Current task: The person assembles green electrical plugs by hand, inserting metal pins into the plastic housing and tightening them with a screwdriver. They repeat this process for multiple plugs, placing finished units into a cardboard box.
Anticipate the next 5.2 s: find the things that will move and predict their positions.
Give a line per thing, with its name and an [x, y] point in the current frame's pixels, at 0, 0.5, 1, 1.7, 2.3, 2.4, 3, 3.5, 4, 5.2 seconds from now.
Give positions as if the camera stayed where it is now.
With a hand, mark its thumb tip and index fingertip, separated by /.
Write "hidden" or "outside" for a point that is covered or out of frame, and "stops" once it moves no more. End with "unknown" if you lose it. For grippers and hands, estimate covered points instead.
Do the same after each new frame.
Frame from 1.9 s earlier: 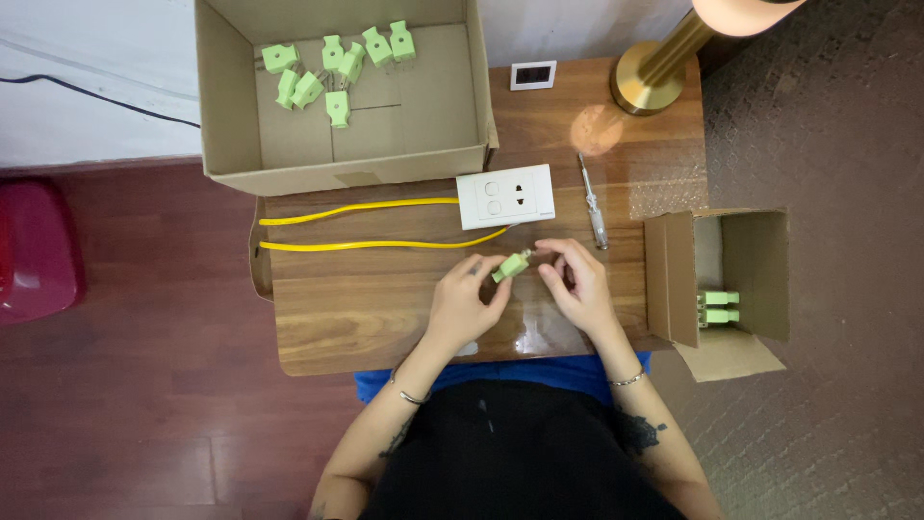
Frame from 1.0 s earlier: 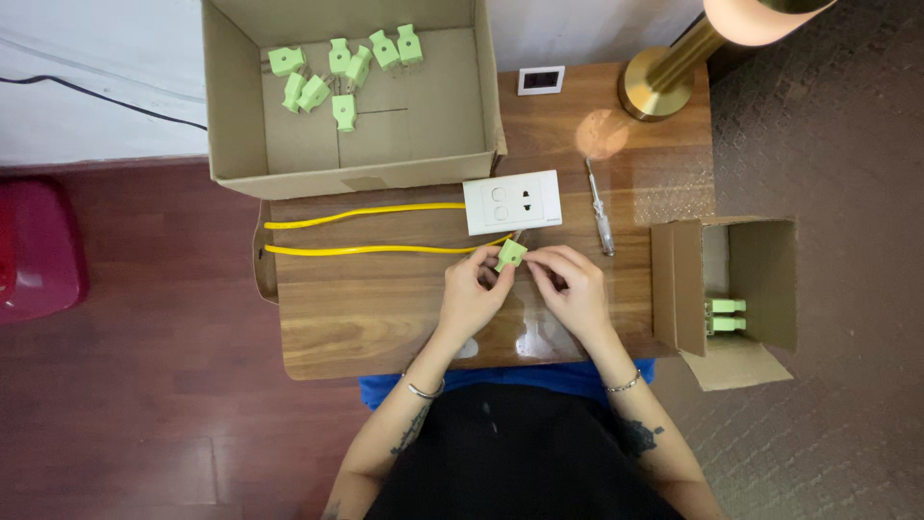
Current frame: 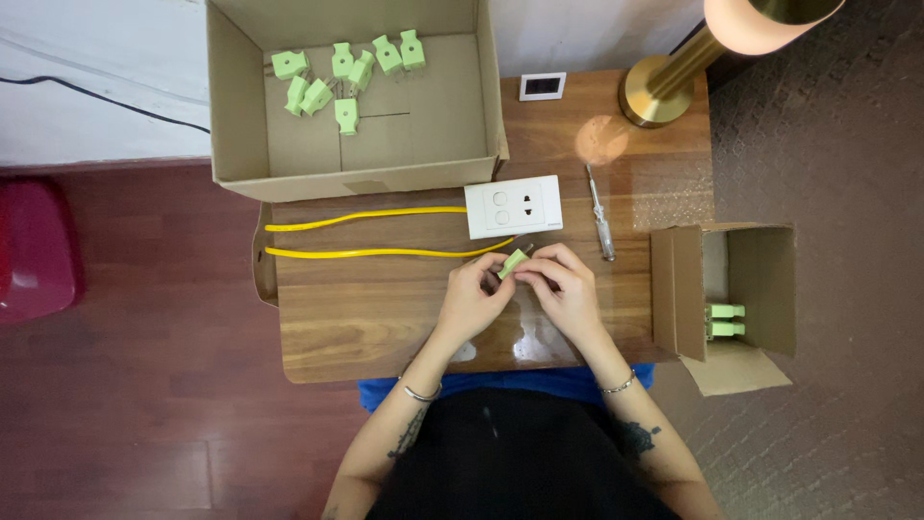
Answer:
clear-handled screwdriver: [598, 214] [598, 214] [600, 211] [605, 223] [562, 293] [559, 292] [555, 294] [552, 292] [554, 287] [555, 282]
right hand: [518, 269]/[517, 269] [520, 269]/[522, 268] [591, 238]/[598, 231] [604, 239]/[618, 239] [567, 306]/[570, 298] [565, 307]/[566, 299] [563, 309]/[560, 300] [561, 308]/[556, 300] [558, 300]/[564, 282] [564, 294]/[568, 277]

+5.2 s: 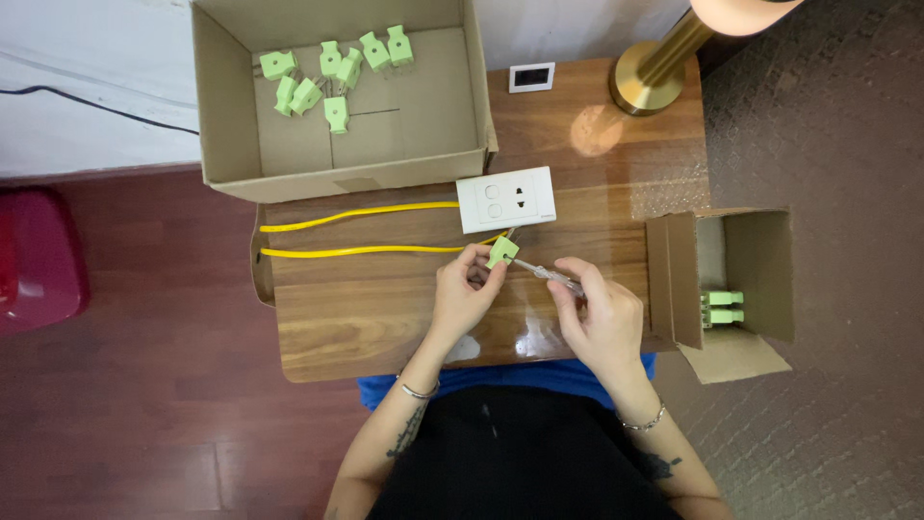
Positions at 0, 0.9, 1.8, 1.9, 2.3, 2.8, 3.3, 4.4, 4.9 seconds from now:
right hand: [557, 286]/[560, 269] [554, 291]/[557, 279] [555, 292]/[554, 271] [555, 288]/[556, 264] [553, 287]/[557, 266] [556, 287]/[556, 272] [552, 285]/[556, 263] [553, 293]/[557, 272] [556, 297]/[552, 290]

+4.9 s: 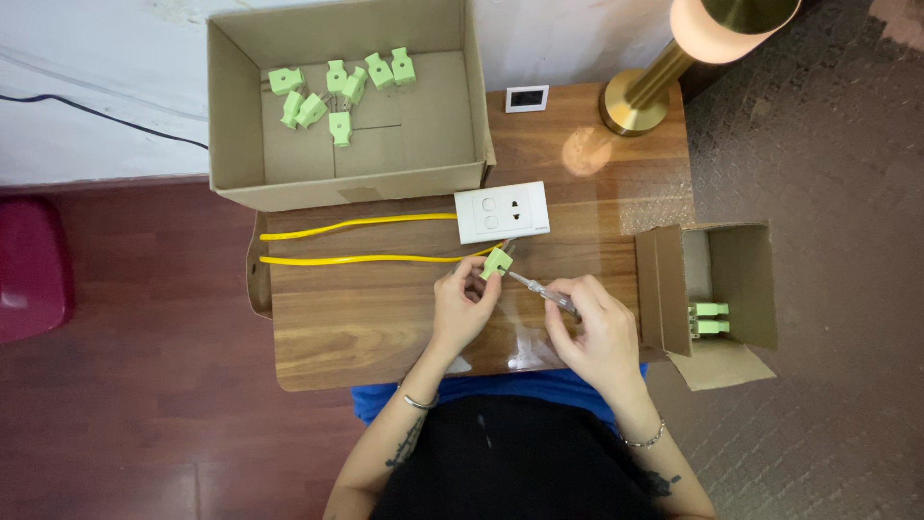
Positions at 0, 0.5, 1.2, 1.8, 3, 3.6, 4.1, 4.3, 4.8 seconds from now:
right hand: [550, 304]/[546, 296] [549, 307]/[541, 298] [542, 295]/[549, 293] [536, 297]/[550, 297] [539, 307]/[540, 299] [533, 302]/[543, 297] [539, 305]/[543, 300] [537, 302]/[540, 297] [529, 293]/[549, 297]

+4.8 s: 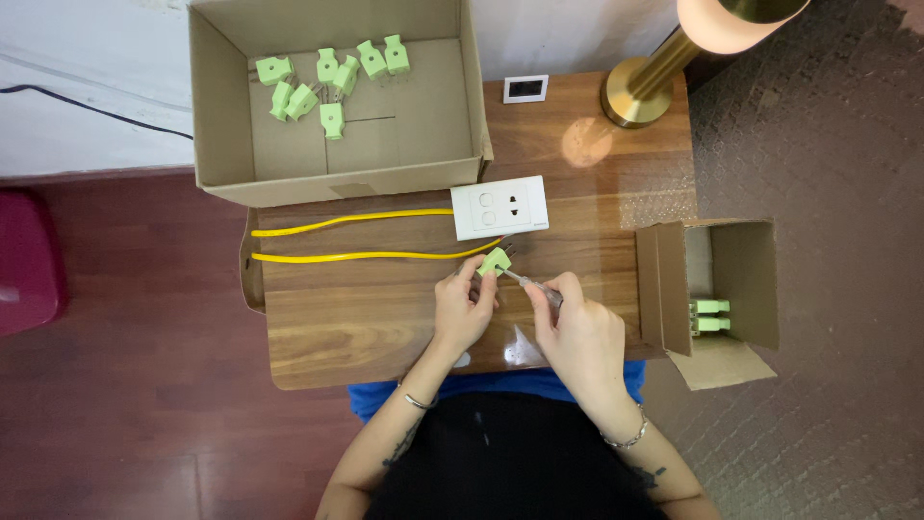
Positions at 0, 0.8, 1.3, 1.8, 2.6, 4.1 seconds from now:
green two-pin plug: [495, 263] [493, 263] [496, 264] [612, 292] hidden hidden
clear-handled screwdriver: [530, 285] [539, 286] [581, 228] [569, 230] stops
left hand: [490, 275]/[491, 261] [488, 275]/[490, 260] [494, 279]/[493, 266] [608, 306]/[599, 286] [703, 299]/[708, 299] [337, 73]/[330, 64]
right hand: [528, 293]/[549, 296] [544, 294]/[556, 301] [584, 242]/[594, 245] [565, 242]/[581, 234] [575, 245]/[580, 231] [581, 243]/[580, 232]

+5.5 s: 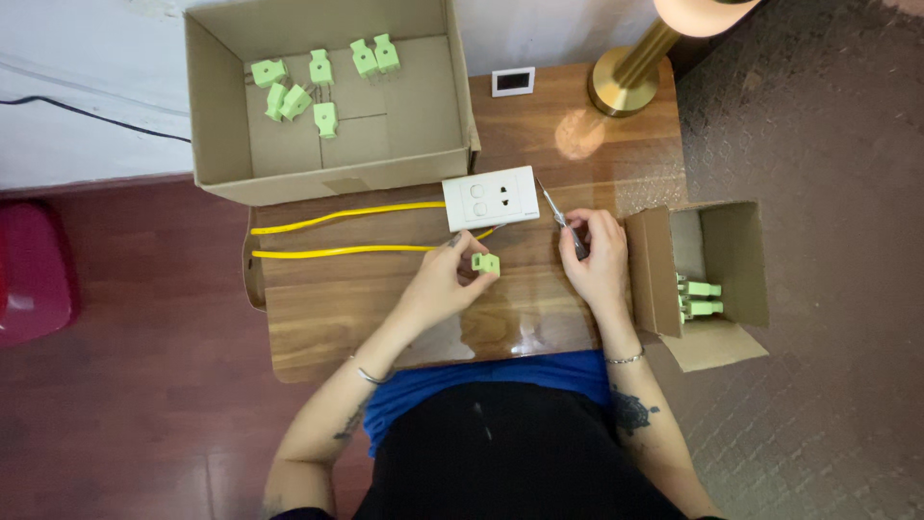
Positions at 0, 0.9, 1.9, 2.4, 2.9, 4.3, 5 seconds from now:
clear-handled screwdriver: [560, 220] [562, 221] [562, 222] [583, 239] [536, 245] [518, 243] [515, 255]
green two-pin plug: [485, 264] [503, 258] stops
right hand: [564, 231]/[567, 218] [566, 232]/[568, 219] [565, 239]/[579, 238] [574, 238]/[590, 234] [526, 247]/[535, 240] [502, 245]/[510, 239] [503, 258]/[500, 262]

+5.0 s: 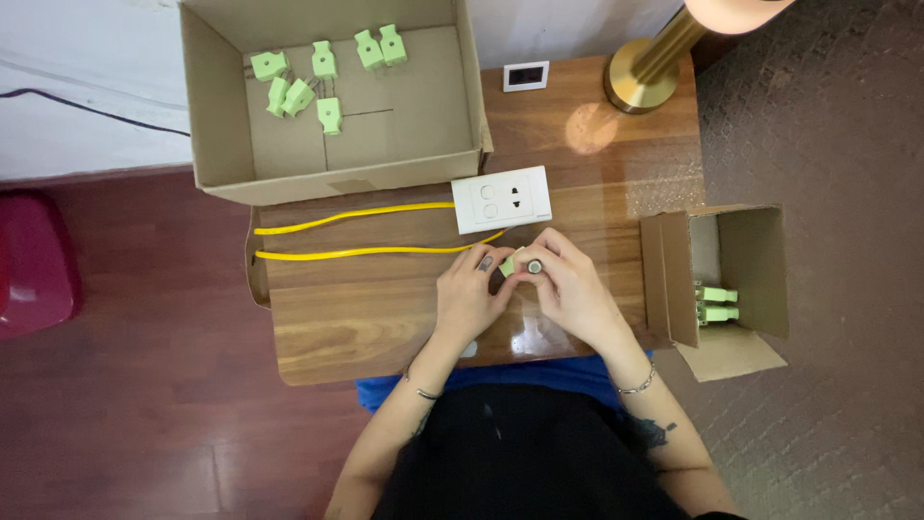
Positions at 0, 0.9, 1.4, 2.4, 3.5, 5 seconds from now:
right hand: [516, 267]/[513, 272] [532, 258]/[515, 259] [515, 279]/[524, 254] [515, 277]/[516, 262] [528, 268]/[511, 258] [517, 279]/[519, 262]

